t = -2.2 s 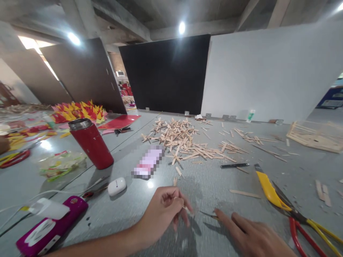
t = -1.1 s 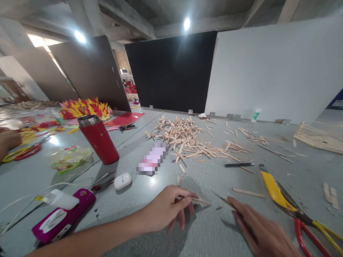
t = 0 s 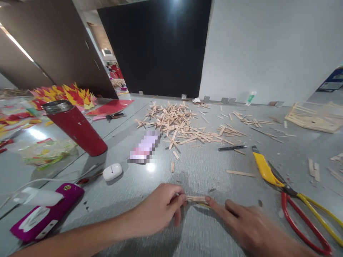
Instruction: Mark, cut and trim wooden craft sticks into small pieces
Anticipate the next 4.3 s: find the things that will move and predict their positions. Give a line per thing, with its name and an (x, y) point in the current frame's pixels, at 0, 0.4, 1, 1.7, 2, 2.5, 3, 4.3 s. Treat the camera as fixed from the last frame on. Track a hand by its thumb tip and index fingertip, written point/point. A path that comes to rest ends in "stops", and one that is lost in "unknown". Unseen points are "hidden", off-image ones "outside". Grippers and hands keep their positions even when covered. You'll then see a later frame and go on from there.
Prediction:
wooden craft stick: (194, 198) (195, 200) (198, 204) (204, 203) (211, 198) (207, 196) (211, 200) (212, 198)
slim yellow craft knife: (210, 206) (209, 209) (210, 210) (218, 213) (218, 209) (220, 204) (224, 207) (261, 191)
left hand: (187, 199)/(183, 211) (189, 199)/(184, 212) (192, 197)/(184, 221) (195, 201)/(192, 219) (199, 192)/(200, 211) (199, 193)/(199, 209) (202, 201)/(201, 216) (205, 201)/(198, 214)
right hand: (245, 223)/(208, 201) (245, 222)/(208, 201) (230, 208)/(215, 207) (230, 207)/(212, 200) (237, 205)/(219, 197) (235, 205)/(221, 207) (240, 206)/(227, 209) (219, 209)/(209, 192)

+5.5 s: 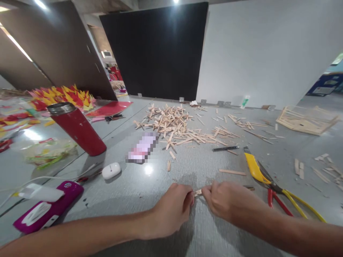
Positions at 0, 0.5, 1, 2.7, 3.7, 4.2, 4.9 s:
wooden craft stick: (199, 192) (197, 194) (197, 195) (197, 177) (194, 187) (193, 187) (200, 193)
slim yellow craft knife: (245, 188) (245, 188) (245, 188) (219, 176) (218, 186) (210, 196) (221, 199)
left hand: (195, 203)/(190, 212) (198, 206)/(193, 215) (197, 207)/(191, 214) (207, 187)/(193, 163) (198, 198)/(196, 171) (195, 202)/(192, 179) (200, 211)/(202, 185)

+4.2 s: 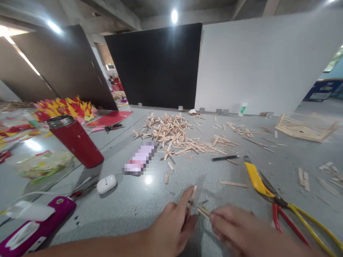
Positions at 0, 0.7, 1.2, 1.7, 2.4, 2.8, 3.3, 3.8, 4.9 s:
wooden craft stick: (192, 201) (199, 208) (200, 207) (195, 195) (194, 194) (194, 194) (198, 198) (193, 190) (199, 188)
slim yellow craft knife: (207, 213) (218, 217) (216, 214) (204, 207) (197, 207) (200, 205) (208, 203) (205, 204) (201, 199)
left hand: (194, 218)/(192, 191) (199, 228)/(202, 198) (201, 221)/(204, 197) (191, 203)/(191, 211) (191, 211)/(190, 226) (193, 209)/(190, 228) (191, 212)/(191, 228) (197, 204)/(200, 214) (181, 207)/(188, 214)
right hand: (207, 217)/(222, 234) (210, 227)/(220, 231) (208, 209)/(223, 222) (195, 207)/(207, 225) (192, 198)/(201, 215) (195, 196)/(207, 210) (200, 202)/(216, 216) (194, 187)/(202, 208) (192, 203)/(205, 221)

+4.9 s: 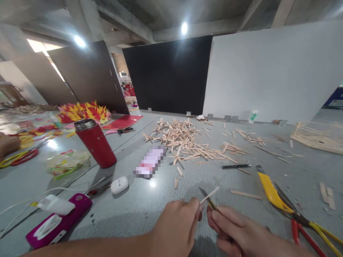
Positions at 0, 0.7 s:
left hand: (191, 214)/(197, 222) (199, 207)/(197, 229)
right hand: (203, 210)/(216, 231) (202, 220)/(203, 233)

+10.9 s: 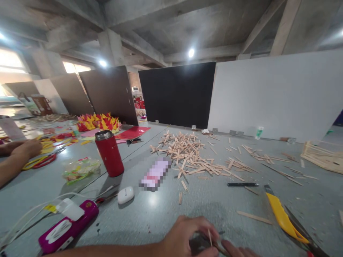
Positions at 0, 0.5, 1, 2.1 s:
wooden craft stick: (210, 238) (214, 247) (210, 221) hidden
slim yellow craft knife: hidden hidden (250, 241) (269, 222)
left hand: outside/(217, 249) outside (214, 226)/(210, 241) unknown

